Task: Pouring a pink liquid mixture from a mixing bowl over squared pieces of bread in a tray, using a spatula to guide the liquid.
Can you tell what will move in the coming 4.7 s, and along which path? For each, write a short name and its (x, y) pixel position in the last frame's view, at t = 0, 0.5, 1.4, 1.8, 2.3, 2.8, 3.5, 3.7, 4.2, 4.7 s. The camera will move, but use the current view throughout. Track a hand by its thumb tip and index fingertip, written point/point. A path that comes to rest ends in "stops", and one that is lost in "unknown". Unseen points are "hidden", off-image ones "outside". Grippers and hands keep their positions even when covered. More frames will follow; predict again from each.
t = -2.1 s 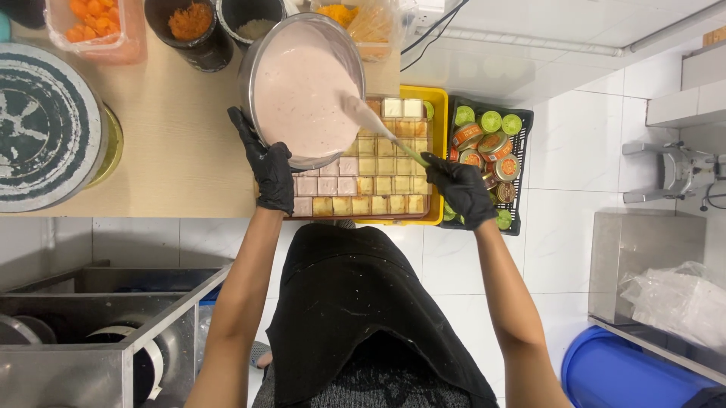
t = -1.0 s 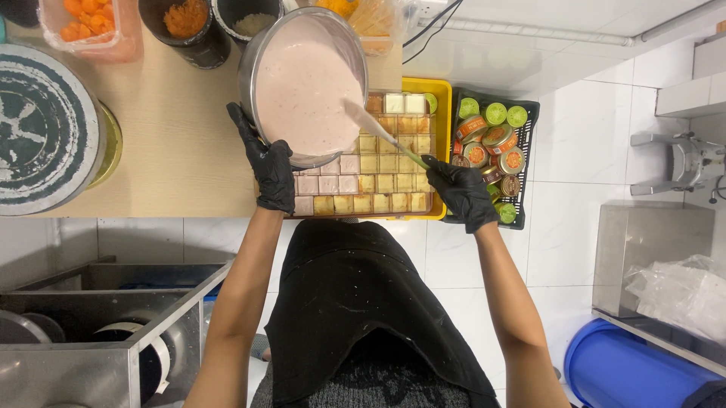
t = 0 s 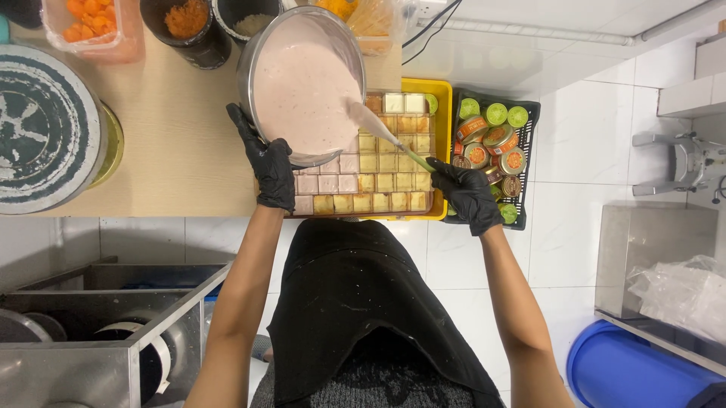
steel mixing bowl of pink mixture: (303, 86) (301, 85) (323, 88) (331, 102) (315, 112) stops
green-handled spatula: (396, 141) (405, 145) (406, 185) (411, 140) (408, 162) (411, 169) (411, 159) (410, 159) (428, 154) (413, 180)
left hand: (280, 148)/(230, 105) (279, 148)/(230, 107) (295, 146)/(251, 101) (304, 161)/(261, 114) (298, 175)/(249, 139) (301, 181)/(252, 145) stops
right hand: (432, 181)/(430, 163) (447, 184)/(439, 167) (448, 213)/(442, 209) (447, 182)/(447, 164) (449, 195)/(443, 176) (450, 199)/(447, 181) (452, 195)/(447, 177) (446, 194)/(443, 175) (465, 189)/(458, 178) (450, 204)/(443, 193)

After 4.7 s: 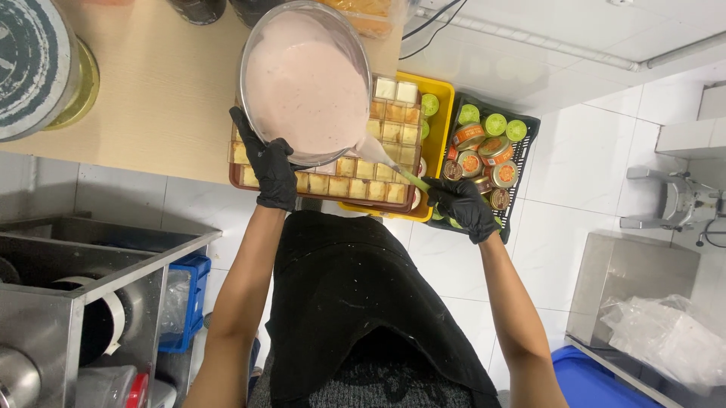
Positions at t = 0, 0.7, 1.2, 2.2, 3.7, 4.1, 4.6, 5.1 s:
steel mixing bowl of pink mixture: (305, 84) (300, 121) (296, 126) (286, 132) (293, 116) (294, 77) (302, 60) (302, 55)
green-handled spatula: (396, 167) (390, 147) (397, 172) (391, 172) (381, 176) (387, 172) (395, 111) (392, 115)
left hand: (281, 150)/(231, 107) (276, 185)/(225, 137) (276, 192)/(220, 145) (274, 200)/(213, 156) (275, 182)/(222, 140) (274, 144)/(220, 97) (277, 124)/(227, 69) (274, 118)/(224, 65)
right hand: (430, 195)/(425, 184) (432, 186)/(428, 166) (441, 200)/(438, 186) (435, 197)/(427, 184) (419, 198)/(413, 188) (432, 197)/(425, 186) (422, 152)/(424, 137) (422, 158)/(425, 140)

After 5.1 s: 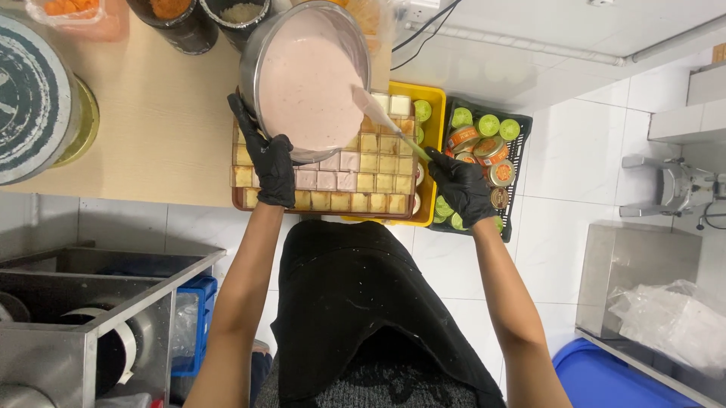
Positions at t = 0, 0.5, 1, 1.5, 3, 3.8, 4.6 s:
steel mixing bowl of pink mixture: (306, 82) (302, 78) (299, 81) (301, 82) (301, 84) (246, 157) (229, 196)
green-handled spatula: (397, 130) (392, 134) (387, 137) (389, 141) (388, 157) (357, 173) (337, 188)
left hand: (283, 143)/(232, 98) (280, 140)/(230, 97) (278, 144)/(227, 99) (279, 143)/(235, 105) (280, 146)/(232, 108) (247, 229)/(181, 201) (247, 257)/(179, 248)
right hand: (430, 170)/(431, 152) (426, 173)/(425, 156) (423, 177)/(422, 162) (421, 181)/(422, 164) (418, 189)/(418, 173) (402, 194)/(391, 176) (384, 202)/(367, 186)

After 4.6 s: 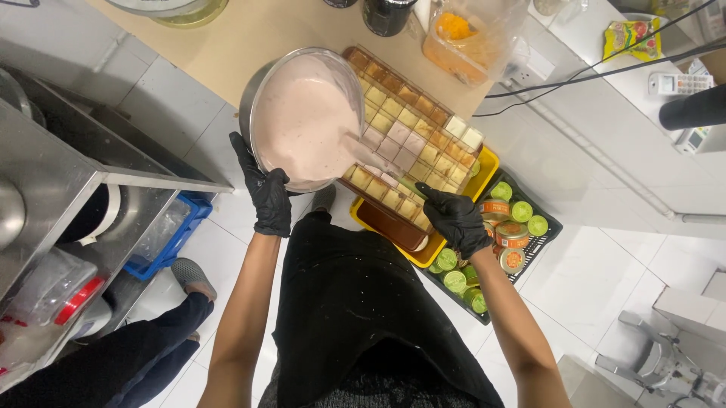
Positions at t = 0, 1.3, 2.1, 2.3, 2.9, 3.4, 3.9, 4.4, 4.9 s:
steel mixing bowl of pink mixture: (303, 120) (300, 117) (298, 115) (299, 116) (304, 115) (306, 118) (303, 115) (320, 126) (327, 122)
green-handled spatula: (394, 171) (390, 165) (394, 169) (391, 171) (395, 179) (398, 179) (404, 170) (415, 190) (415, 204)
left hand: (282, 180)/(236, 134) (282, 177)/(232, 133) (280, 177)/(231, 131) (281, 176)/(232, 132) (284, 175)/(237, 129) (285, 177)/(238, 132) (282, 175)/(237, 132) (292, 186)/(253, 138) (308, 184)/(261, 138)
right hand: (425, 206)/(419, 185) (420, 198)/(417, 179) (427, 203)/(424, 183) (423, 204)/(419, 184) (426, 210)/(424, 191) (428, 211)/(426, 191) (440, 207)/(433, 191) (450, 224)/(442, 209) (459, 236)/(452, 222)

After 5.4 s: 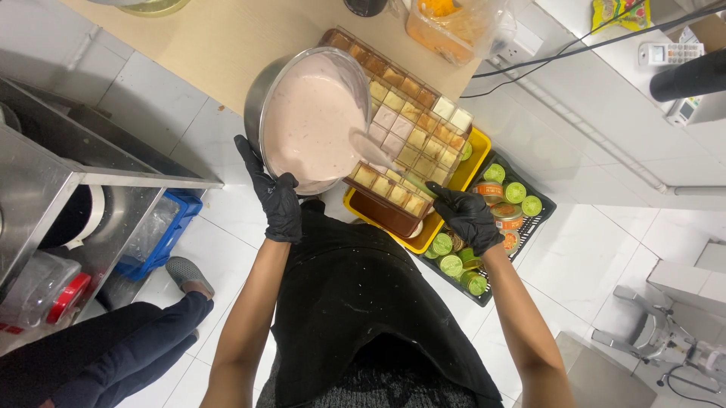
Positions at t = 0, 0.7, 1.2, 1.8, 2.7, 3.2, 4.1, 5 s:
steel mixing bowl of pink mixture: (309, 121) (304, 124) (305, 119) (309, 118) (309, 117) (308, 115) (319, 108) (337, 126)
left hand: (291, 186)/(241, 137) (289, 186)/(237, 142) (289, 183)/(236, 137) (292, 183)/(240, 135) (290, 177)/(240, 132) (288, 177)/(241, 131) (298, 169)/(252, 126) (308, 181)/(268, 128)
right hand: (435, 205)/(432, 187) (436, 207)/(431, 188) (435, 207)/(432, 192) (438, 207)/(436, 188) (432, 215)/(432, 197) (432, 213)/(429, 196) (428, 211)/(426, 197) (446, 215)/(446, 196)

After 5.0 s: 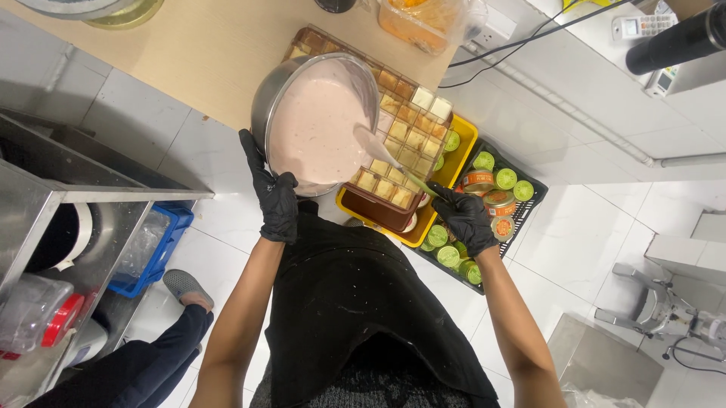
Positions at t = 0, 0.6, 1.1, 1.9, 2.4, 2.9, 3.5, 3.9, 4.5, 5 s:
steel mixing bowl of pink mixture: (315, 125) (311, 123) (309, 123) (308, 117) (306, 114) (312, 112) (334, 123) stops
green-handled spatula: (400, 167) (399, 163) (397, 172) (393, 177) (403, 173) (414, 172) (408, 191) (412, 180) stops
left hand: (291, 183)/(245, 133) (288, 181)/(240, 134) (288, 180)/(239, 134) (286, 179)/(238, 129) (285, 176)/(236, 126) (282, 174)/(242, 123) (302, 177)/(265, 123) stops
right hand: (434, 205)/(433, 187) (433, 203)/(432, 185) (430, 211)/(429, 192) (425, 211)/(423, 192) (439, 210)/(436, 194) (453, 212)/(447, 197) (442, 229)/(441, 210) (443, 221)/(444, 202) (437, 220)/(436, 202) (442, 224)/(442, 204)

